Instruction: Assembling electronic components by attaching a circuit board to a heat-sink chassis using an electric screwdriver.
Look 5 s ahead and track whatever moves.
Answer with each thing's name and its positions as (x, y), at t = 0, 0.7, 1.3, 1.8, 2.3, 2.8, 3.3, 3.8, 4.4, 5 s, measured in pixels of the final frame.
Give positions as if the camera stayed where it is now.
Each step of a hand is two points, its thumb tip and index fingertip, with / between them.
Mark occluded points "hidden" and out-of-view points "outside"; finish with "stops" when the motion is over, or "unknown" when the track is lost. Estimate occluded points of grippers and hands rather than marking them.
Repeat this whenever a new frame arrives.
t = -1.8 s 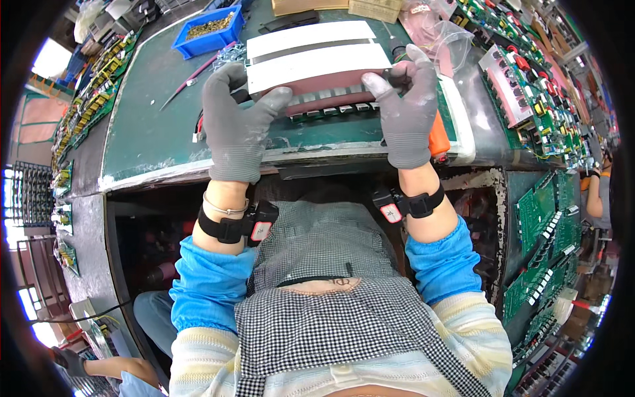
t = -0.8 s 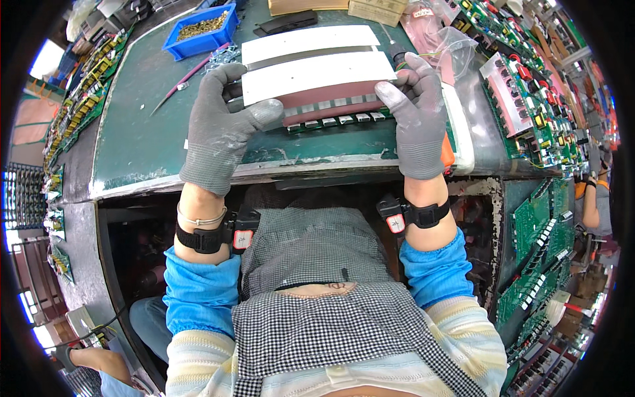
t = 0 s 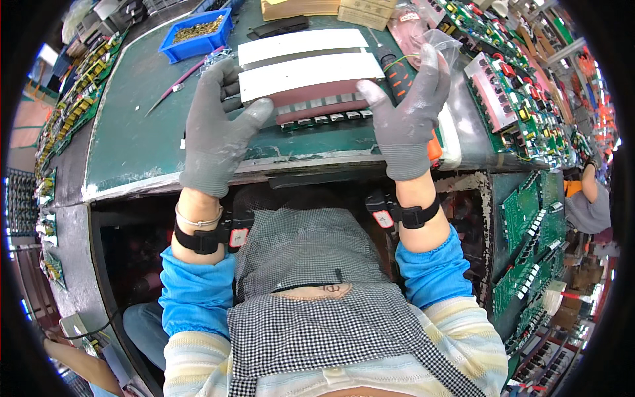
pink thermal pad strip: hidden hidden hidden hidden (383, 74) (299, 19) (316, 15) (325, 12) (315, 8) (303, 47)
left hand: (266, 104)/(233, 65) (179, 134)/(154, 118) (183, 132)/(160, 117) (183, 130)/(162, 113) (328, 42)/(324, 6) (259, 47)/(262, 51) (265, 18)/(268, 33) (270, 4)/(274, 23) (263, 21)/(266, 22) (253, 55)/(266, 49)
right hand: (358, 82)/(423, 44) (439, 82)/(435, 76) (435, 84)/(429, 80) (458, 65)/(454, 62) (444, 17)/(418, 9) outside (401, 19)/outside (399, 20)/outside (378, 7)/outside (347, 39)/(338, 39)

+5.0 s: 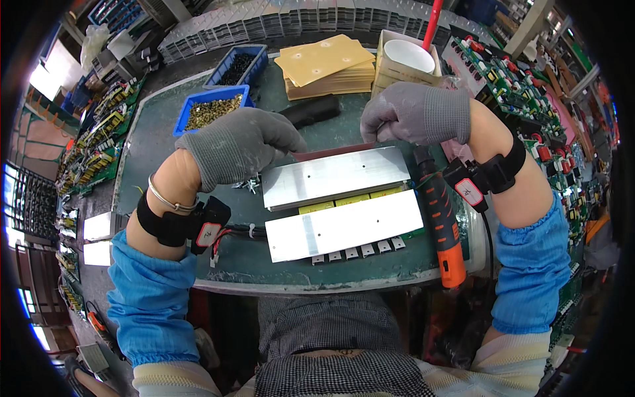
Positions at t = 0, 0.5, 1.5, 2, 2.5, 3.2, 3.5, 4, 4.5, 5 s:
yellow insulating sheet: (323, 59) (323, 59) (323, 59) (323, 59) (323, 59) (314, 53) (299, 68) (267, 17) (343, 166) (333, 174)
left hand: (279, 161)/(292, 151) (274, 166)/(290, 159) (299, 199)/(294, 152) (308, 195)/(303, 154) (264, 121)/(252, 75) (288, 82)/(261, 30) (241, 97)/(257, 39) (203, 85)/(155, 15) (282, 277)/(206, 107) (289, 257)/(255, 133)
right hand: (383, 141)/(372, 140) (389, 140)/(376, 141) (390, 180)/(364, 114) (362, 186)/(319, 123) (406, 159)/(387, 90) (412, 161)/(392, 99) (426, 188)/(409, 117) (434, 182)/(446, 96) (399, 155)/(415, 122) (379, 140)/(386, 105)

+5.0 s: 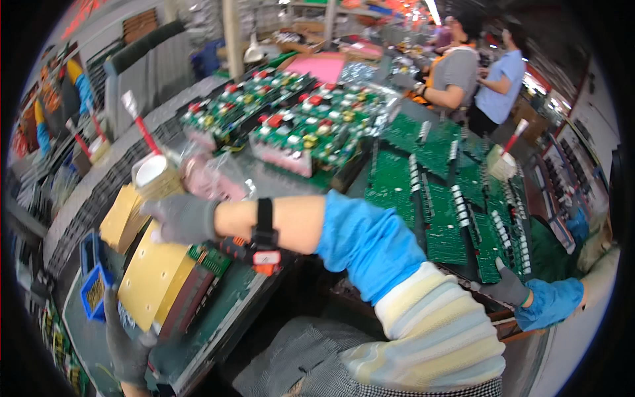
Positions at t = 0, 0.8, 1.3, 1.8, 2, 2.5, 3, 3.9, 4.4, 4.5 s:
yellow insulating sheet: (155, 277) (169, 277) (176, 275) (180, 277) (180, 275) (179, 275) (179, 273) (160, 273) stops
left hand: (157, 331)/(110, 285) (172, 334)/(118, 291) (144, 306)/(130, 294) (144, 304)/(136, 291) (144, 303)/(137, 290) (143, 303)/(137, 291) (134, 302)/(131, 290) (97, 245)/(96, 246) (101, 236)/(100, 236) (100, 236)/(100, 236)
right hand: (157, 239)/(150, 217) (169, 233)/(158, 218) (180, 236)/(170, 219) (183, 240)/(177, 224) (185, 239)/(178, 224) (182, 240)/(175, 226) (183, 238)/(176, 219) (227, 256)/(213, 245) (223, 257)/(208, 244) (223, 257)/(207, 244)

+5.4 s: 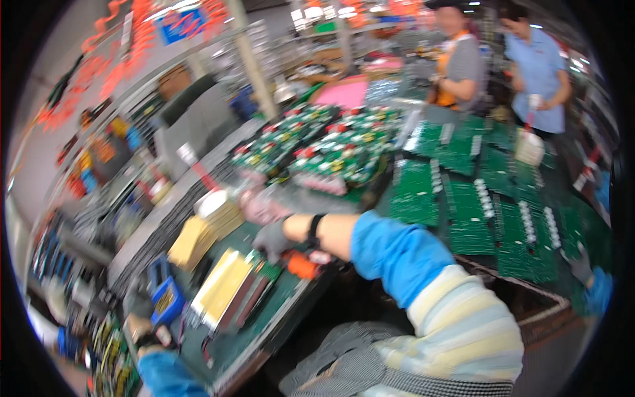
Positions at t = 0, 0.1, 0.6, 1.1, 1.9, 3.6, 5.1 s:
left hand: (136, 284)/(134, 276) (133, 291)/(127, 280) (152, 308)/(148, 301) (193, 293)/(199, 291) (176, 335)/(189, 329) (197, 346)/(193, 335) (193, 340)/(199, 330)
right hand: (277, 263)/(268, 256) (278, 261)/(271, 257) (260, 261)/(250, 252) (270, 264)/(255, 253) (205, 320)/(177, 311) (204, 276)/(200, 272) (221, 256)/(215, 252)

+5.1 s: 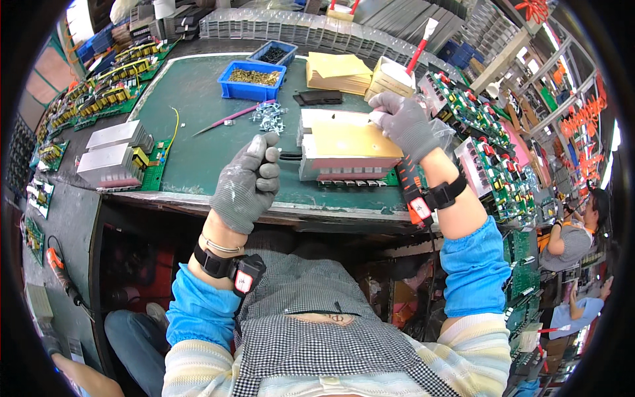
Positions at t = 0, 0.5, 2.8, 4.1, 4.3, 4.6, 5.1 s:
left hand: (255, 138)/(272, 136) (261, 143)/(274, 143) (309, 177)/(279, 109) (309, 176)/(289, 103) (311, 176)/(291, 104) (315, 179)/(292, 104) (311, 174)/(293, 104)
right hand: (372, 114)/(370, 105) (368, 113)/(364, 108) (317, 160)/(299, 130) (341, 138)/(340, 128) (346, 140)/(344, 131) (343, 139)/(340, 131) (379, 136)/(381, 127)

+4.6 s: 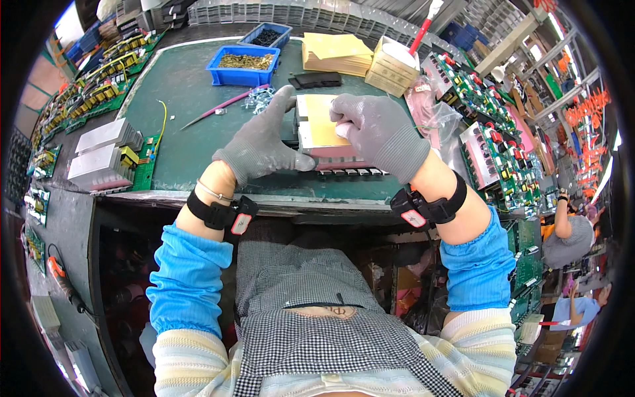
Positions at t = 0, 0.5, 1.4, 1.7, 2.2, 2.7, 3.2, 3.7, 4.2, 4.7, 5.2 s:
right hand: (344, 125)/(339, 116) (382, 122)/(384, 111) (375, 123)/(383, 117) (384, 121)/(388, 113) (394, 103)/(382, 79) (346, 106)/(326, 85) (344, 103)/(331, 83) (392, 136)/(394, 105) (448, 277)/(446, 269) (422, 279)/(419, 272) (424, 278)/(417, 271)

